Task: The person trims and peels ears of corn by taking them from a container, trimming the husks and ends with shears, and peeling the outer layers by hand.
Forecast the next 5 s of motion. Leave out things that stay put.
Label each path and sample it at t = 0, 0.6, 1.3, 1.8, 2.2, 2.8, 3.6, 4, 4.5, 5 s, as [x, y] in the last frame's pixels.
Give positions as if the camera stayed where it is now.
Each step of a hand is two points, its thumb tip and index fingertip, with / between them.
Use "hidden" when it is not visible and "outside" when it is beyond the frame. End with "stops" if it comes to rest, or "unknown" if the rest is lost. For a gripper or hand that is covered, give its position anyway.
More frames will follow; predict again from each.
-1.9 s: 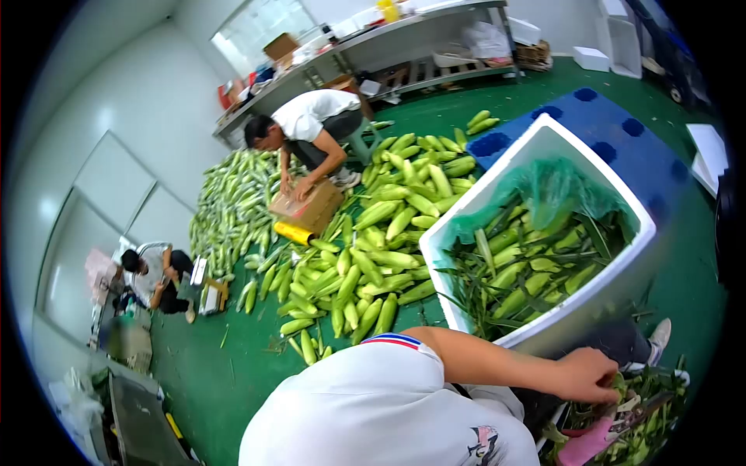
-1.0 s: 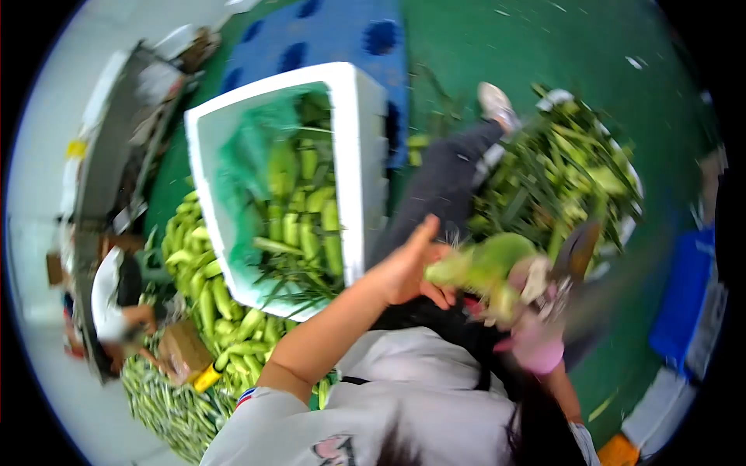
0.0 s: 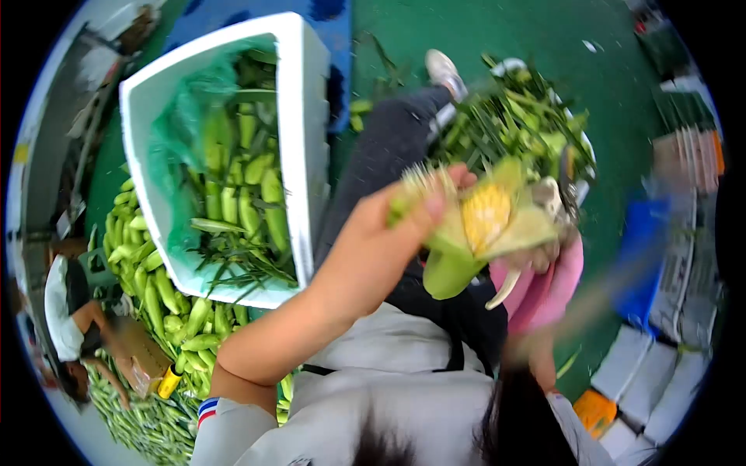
pruning shears with red handles: [559, 210] [247, 392] [488, 292] [477, 265] [561, 219] [606, 237] [565, 224] [561, 242] [536, 248] [521, 247]
ear of corn: [476, 227] [205, 330] hidden hidden hidden hidden hidden hidden hidden hidden
ear of corn: hidden hidden hidden [265, 209] [519, 159] [488, 177] [516, 208] [502, 223] [516, 178] [515, 155]
left hand: [445, 194]/[456, 176] [203, 335]/[223, 323] [232, 122]/[213, 128] [231, 175]/[267, 171] [524, 161]/[508, 146] [505, 147]/[490, 157] [535, 200]/[503, 213] [517, 210]/[494, 236] [531, 184]/[516, 161] [536, 139]/[520, 148]
right hand: [560, 224]/[546, 191] [268, 410]/[242, 382] [497, 283]/[483, 271] [472, 272]/[459, 256] [539, 230]/[559, 199] [591, 242]/[593, 217] [559, 251]/[550, 250] [558, 273]/[548, 260] [532, 272]/[512, 247] [509, 270]/[506, 243]

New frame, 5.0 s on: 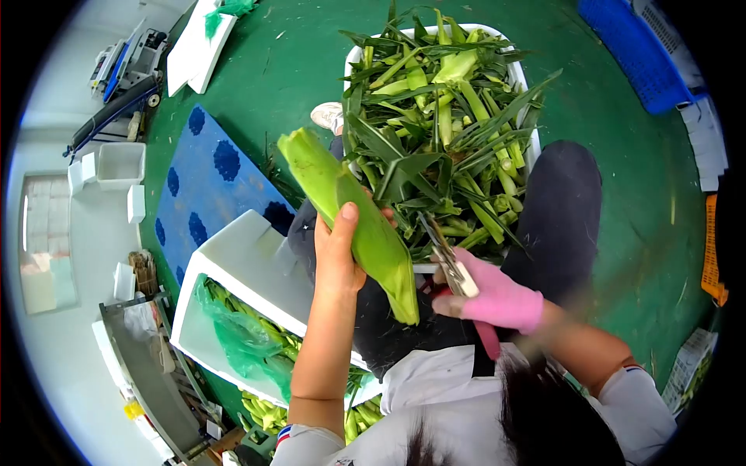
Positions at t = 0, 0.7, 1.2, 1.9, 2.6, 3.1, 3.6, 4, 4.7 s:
pruning shears with red handles: [450, 263] [452, 241] [452, 288] [456, 164] [514, 231] [484, 216] [482, 208] [397, 367] [425, 273]
ear of corn: [353, 221] [359, 199] [395, 242] [347, 290] [444, 257] [416, 258] [420, 271] [381, 323] hidden
left hand: [340, 201]/[366, 190] [299, 199]/[324, 179] [353, 205]/[386, 192] [316, 282]/[348, 241] [448, 257]/[442, 227] [423, 290]/[390, 288] [367, 250]/[390, 271] [346, 310]/[384, 308] [303, 458]/[305, 447]
right hand: [439, 307]/[439, 267] [430, 272]/[459, 215] [487, 323]/[453, 327] [462, 139]/[449, 145] [484, 275]/[477, 241] [451, 254]/[448, 229] [478, 237]/[460, 222] [387, 384]/[378, 364] [415, 276]/[403, 257]

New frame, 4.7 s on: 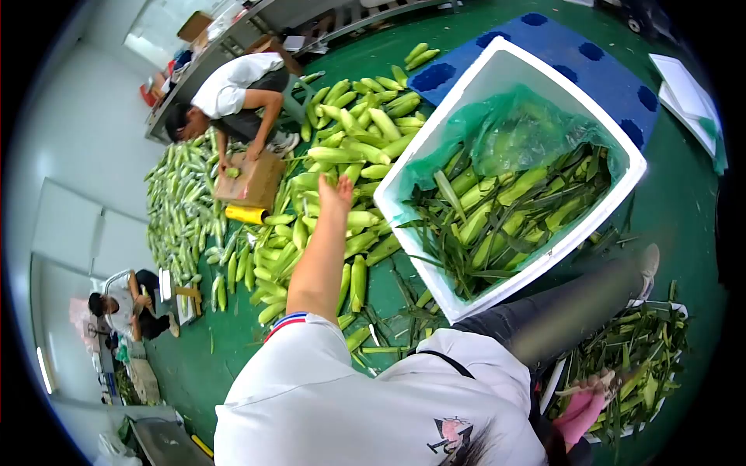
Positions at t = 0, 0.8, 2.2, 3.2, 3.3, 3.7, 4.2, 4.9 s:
pruning shears with red handles: [592, 387] [573, 392] [632, 436] [600, 408] [614, 402] [617, 416] [590, 448] [614, 428]
ear of corn: hidden [517, 232] [645, 398] [671, 328] [660, 345] [633, 349] [628, 329] [637, 376]
left hand: [320, 174]/[335, 177] [536, 202]/[528, 200] [635, 411]/[652, 394] [688, 305]/[684, 303] [674, 325]/[673, 311] [653, 307]/[646, 329] [646, 297]/[646, 334] [625, 391]/[643, 365]
right hand: [597, 384]/[601, 368] [583, 396]/[577, 384] [622, 437]/[642, 432] [591, 410]/[597, 398] [611, 394]/[616, 389] [606, 433]/[601, 417] [598, 440]/[594, 425] [601, 432]/[606, 420]

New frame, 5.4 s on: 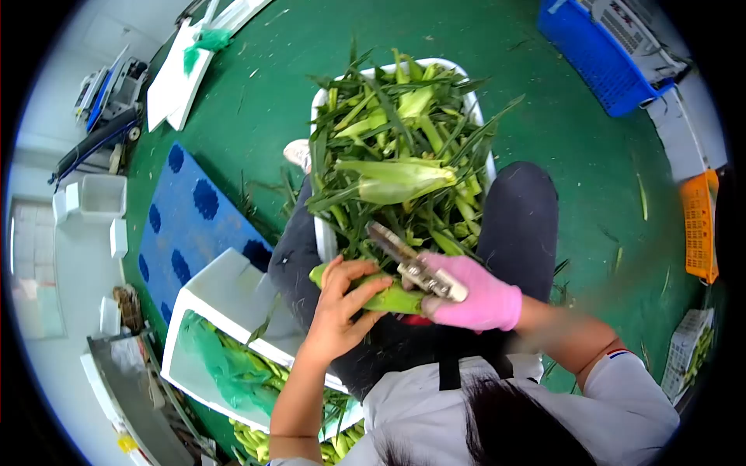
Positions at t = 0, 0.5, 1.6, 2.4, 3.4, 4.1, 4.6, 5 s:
pruning shears with red handles: [420, 270] [440, 259] [322, 445] [409, 317] [411, 252] [433, 252] [399, 257] [436, 251]
ear of corn: [373, 291] [374, 283] [301, 361] hidden hidden hidden hidden hidden
ear of corn: hidden hidden hidden [231, 320] [353, 271] [350, 285] [327, 262] [309, 260]
left hand: [381, 312]/[386, 281] [386, 317]/[362, 312] [303, 378]/[343, 353] [230, 328]/[236, 327] [375, 305]/[325, 260] [316, 298]/[380, 278] [289, 276]/[307, 248] [312, 251]/[313, 239]
right hand: [425, 308]/[413, 286] [415, 296]/[402, 273] [338, 429]/[298, 421] [401, 308]/[399, 303] [408, 289]/[402, 219] [434, 292]/[424, 282] [379, 287]/[397, 239] [424, 285]/[416, 265]

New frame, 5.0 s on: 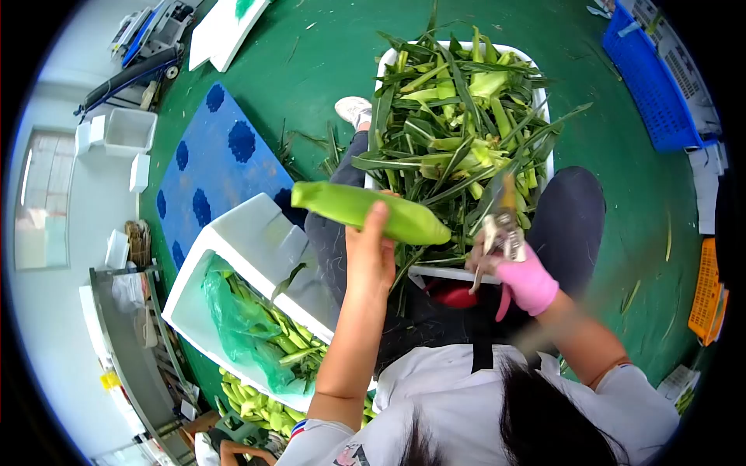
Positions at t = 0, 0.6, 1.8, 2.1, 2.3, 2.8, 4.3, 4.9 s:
pruning shears with red handles: [505, 231] [479, 243] [452, 320] [436, 288] [403, 277] [453, 118] [450, 290] [539, 230]
ear of corn: [371, 213] [432, 244] [447, 258] [288, 339] [248, 395] hidden hidden hidden
ear of corn: hidden hidden hidden hidden hidden hidden [261, 356] [409, 239]
left hand: [380, 203]/[378, 192] [430, 261]/[436, 223] [378, 255]/[428, 268] [283, 366]/[306, 343] [251, 405]/[258, 392] [329, 454]/[335, 456] [229, 349]/[246, 318] [404, 228]/[408, 216]
right hand: [488, 263]/[480, 241] [480, 256]/[473, 226] [453, 339]/[429, 309] [433, 311]/[417, 281] [420, 284]/[411, 264] [452, 129]/[458, 104] [479, 233]/[457, 250] [509, 269]/[508, 218]

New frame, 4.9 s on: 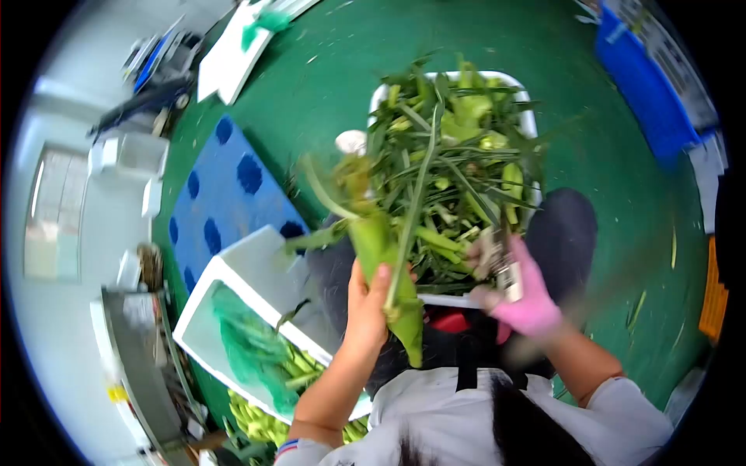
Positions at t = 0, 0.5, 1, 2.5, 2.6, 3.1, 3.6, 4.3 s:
pruning shears with red handles: [504, 262] [632, 352] hidden [420, 328] [425, 332] [457, 324] [511, 231] [506, 243]
ear of corn: [385, 274] [643, 321] hidden hidden hidden hidden hidden hidden
ear of corn: hidden hidden hidden hidden [283, 305] [279, 319] [432, 207] [416, 280]
left hand: [378, 265]/[386, 253] [515, 240]/[516, 225] [307, 275]/[318, 254] [301, 294]/[302, 291] [285, 308]/[288, 304] [260, 328]/[284, 296] [445, 252]/[421, 205] [408, 267]/[437, 262]
right hand: [472, 300]/[475, 252] [645, 346]/[636, 325] unknown

